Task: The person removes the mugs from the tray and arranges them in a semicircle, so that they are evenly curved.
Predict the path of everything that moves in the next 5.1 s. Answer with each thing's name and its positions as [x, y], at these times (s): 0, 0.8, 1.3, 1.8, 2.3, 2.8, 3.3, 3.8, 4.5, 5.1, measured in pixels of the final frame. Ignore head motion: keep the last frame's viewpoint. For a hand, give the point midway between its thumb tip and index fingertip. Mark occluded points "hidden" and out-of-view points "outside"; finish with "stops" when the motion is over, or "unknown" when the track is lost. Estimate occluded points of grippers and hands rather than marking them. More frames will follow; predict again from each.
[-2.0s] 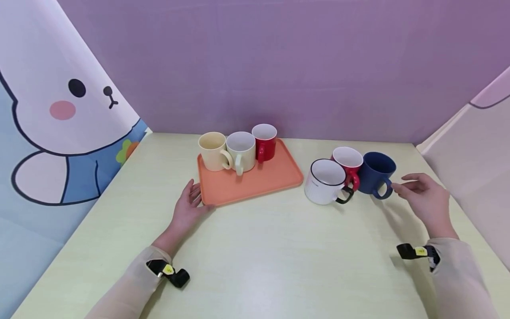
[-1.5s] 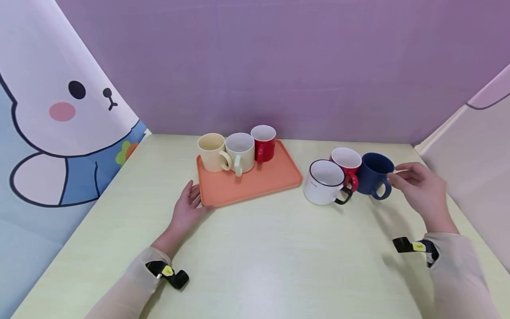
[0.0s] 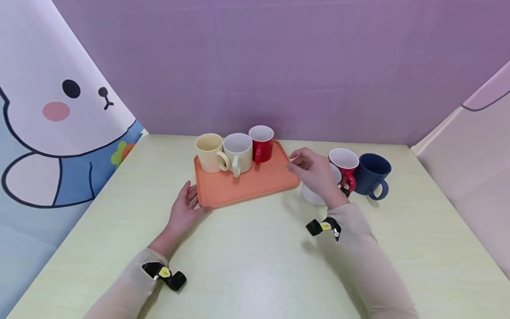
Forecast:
pale yellow mug: [210, 152] [210, 152] [210, 152] [210, 152] [208, 152] [206, 153] [209, 155] [209, 159] [207, 165] [208, 155]
right hand: [287, 162] [242, 173] [223, 173] [216, 171] [215, 170] [209, 169] [208, 171] [208, 176] [212, 182] [215, 176]

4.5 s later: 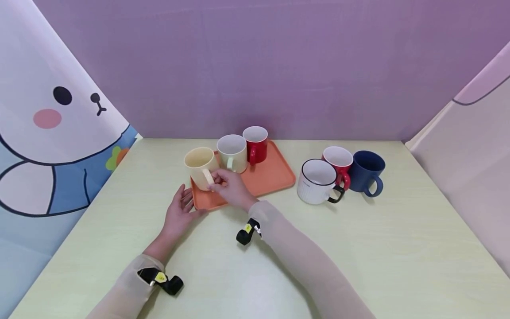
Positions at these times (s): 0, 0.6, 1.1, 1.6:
pale yellow mug: [202, 167] [202, 158] [212, 150] [237, 140]
right hand: [207, 184] [209, 178] [219, 172] [243, 164]

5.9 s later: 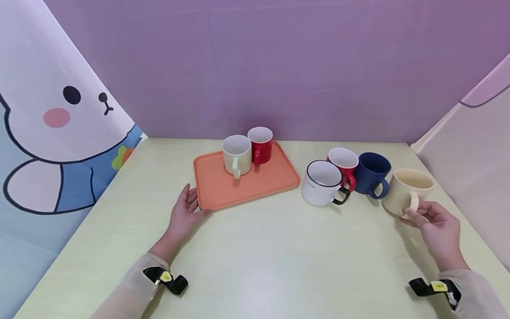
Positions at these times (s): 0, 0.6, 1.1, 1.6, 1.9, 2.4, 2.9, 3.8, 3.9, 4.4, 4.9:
right hand: [407, 209] [403, 215] [404, 218] [406, 216] [415, 211] [397, 192] [353, 188] [279, 195] [274, 193] [247, 182] [233, 173]

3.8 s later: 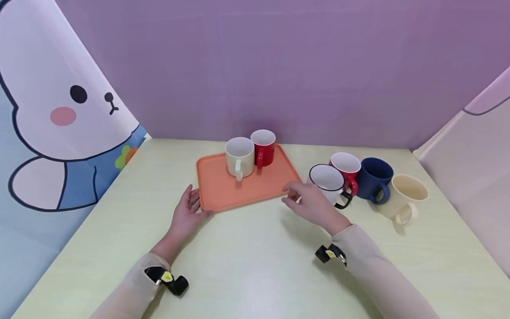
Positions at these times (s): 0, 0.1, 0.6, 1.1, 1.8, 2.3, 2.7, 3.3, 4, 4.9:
pale green mug: [240, 157] [240, 157] [240, 157] [240, 157] [239, 157] [241, 161] [241, 163] [242, 167] [248, 161] [276, 147]
right hand: [281, 198] [276, 196] [249, 183] [235, 175] [234, 172] [237, 175] [241, 175] [249, 175] [258, 173] [290, 162]

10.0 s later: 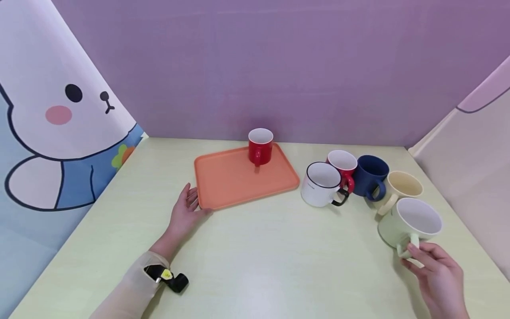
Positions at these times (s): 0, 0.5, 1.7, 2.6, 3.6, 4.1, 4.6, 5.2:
right hand: [412, 247] [407, 244] [419, 236] [347, 193] [275, 177] [261, 169] [255, 159] [254, 157]

